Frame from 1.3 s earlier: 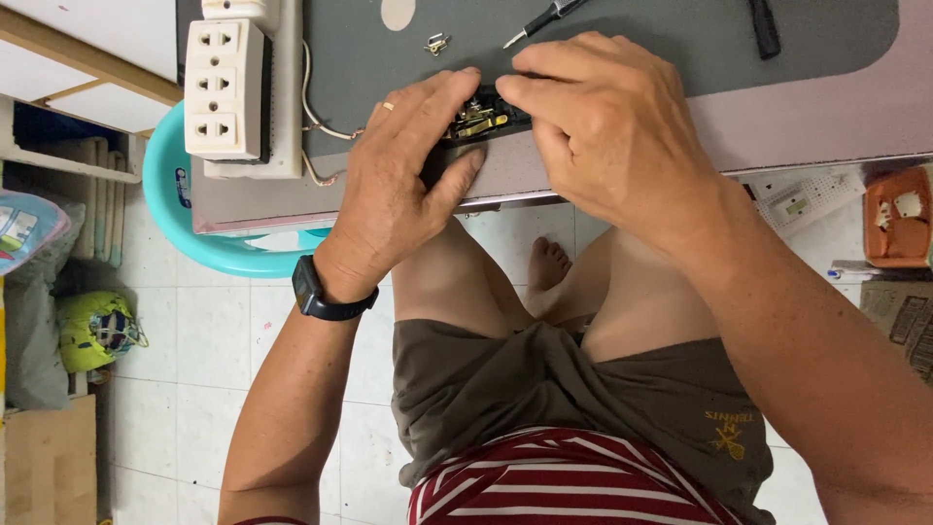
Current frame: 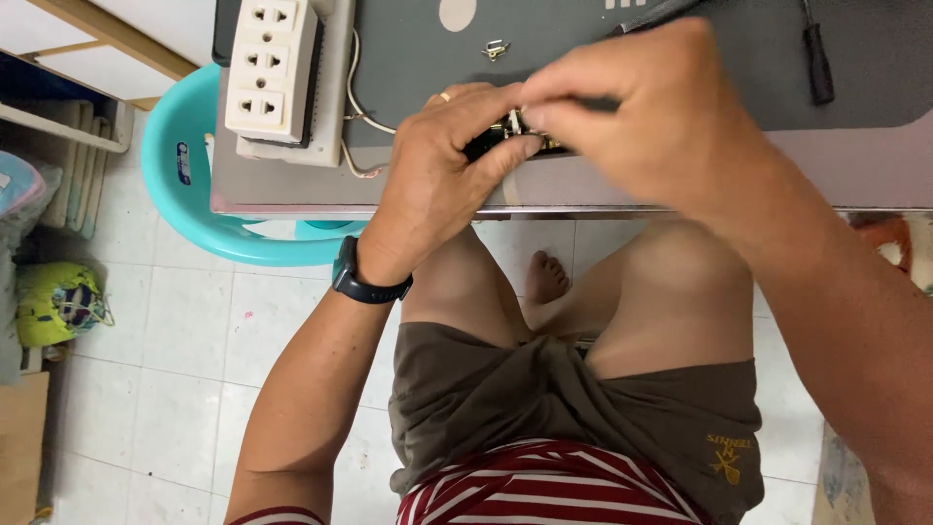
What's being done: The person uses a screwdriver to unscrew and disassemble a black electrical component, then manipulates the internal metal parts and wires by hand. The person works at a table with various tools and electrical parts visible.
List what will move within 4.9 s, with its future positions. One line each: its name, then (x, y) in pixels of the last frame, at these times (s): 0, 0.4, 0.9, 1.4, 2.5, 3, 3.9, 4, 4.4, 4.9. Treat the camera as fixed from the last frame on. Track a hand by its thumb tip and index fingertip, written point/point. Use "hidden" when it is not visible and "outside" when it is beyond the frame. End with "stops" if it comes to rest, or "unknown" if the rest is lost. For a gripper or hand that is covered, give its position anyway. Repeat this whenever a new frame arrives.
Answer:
black electrical component with metal internals: (522, 140) (519, 141) (531, 145) (542, 145) (543, 145) (542, 149) (535, 146) (533, 146) (532, 141) (538, 138)
left hand: (541, 142)/(545, 92) (532, 143)/(536, 96) (524, 128)/(542, 108) (551, 120)/(529, 135) (531, 111)/(490, 138) (522, 128)/(533, 124) (516, 151)/(515, 147) (522, 151)/(514, 148) (513, 162)/(511, 159) (523, 146)/(527, 78)
right hand: (540, 101)/(520, 110) (545, 109)/(512, 100) (554, 158)/(543, 109) (549, 156)/(550, 100) (554, 157)/(558, 92) (548, 163)/(543, 118) (548, 153)/(540, 135) (543, 140)/(546, 143) (555, 129)/(558, 164) (563, 132)/(555, 133)

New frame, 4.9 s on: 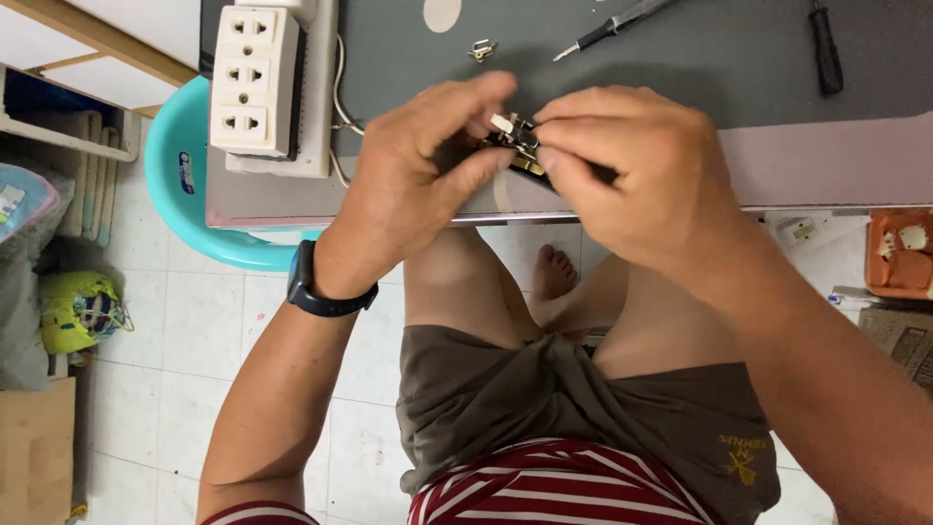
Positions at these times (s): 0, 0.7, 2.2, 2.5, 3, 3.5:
black electrical component with metal internals: (525, 147) (521, 156) (529, 162) (534, 161) (542, 158) (522, 153)
left hand: (511, 155)/(510, 86) (539, 159)/(529, 113) (547, 162)/(555, 138) (547, 161)/(535, 162) (553, 160)/(532, 163) (523, 161)/(537, 155)
right hand: (550, 140)/(541, 142) (534, 121)/(542, 134) (557, 125)/(551, 151) (581, 114)/(562, 128) (579, 112)/(566, 129) (559, 124)/(584, 145)

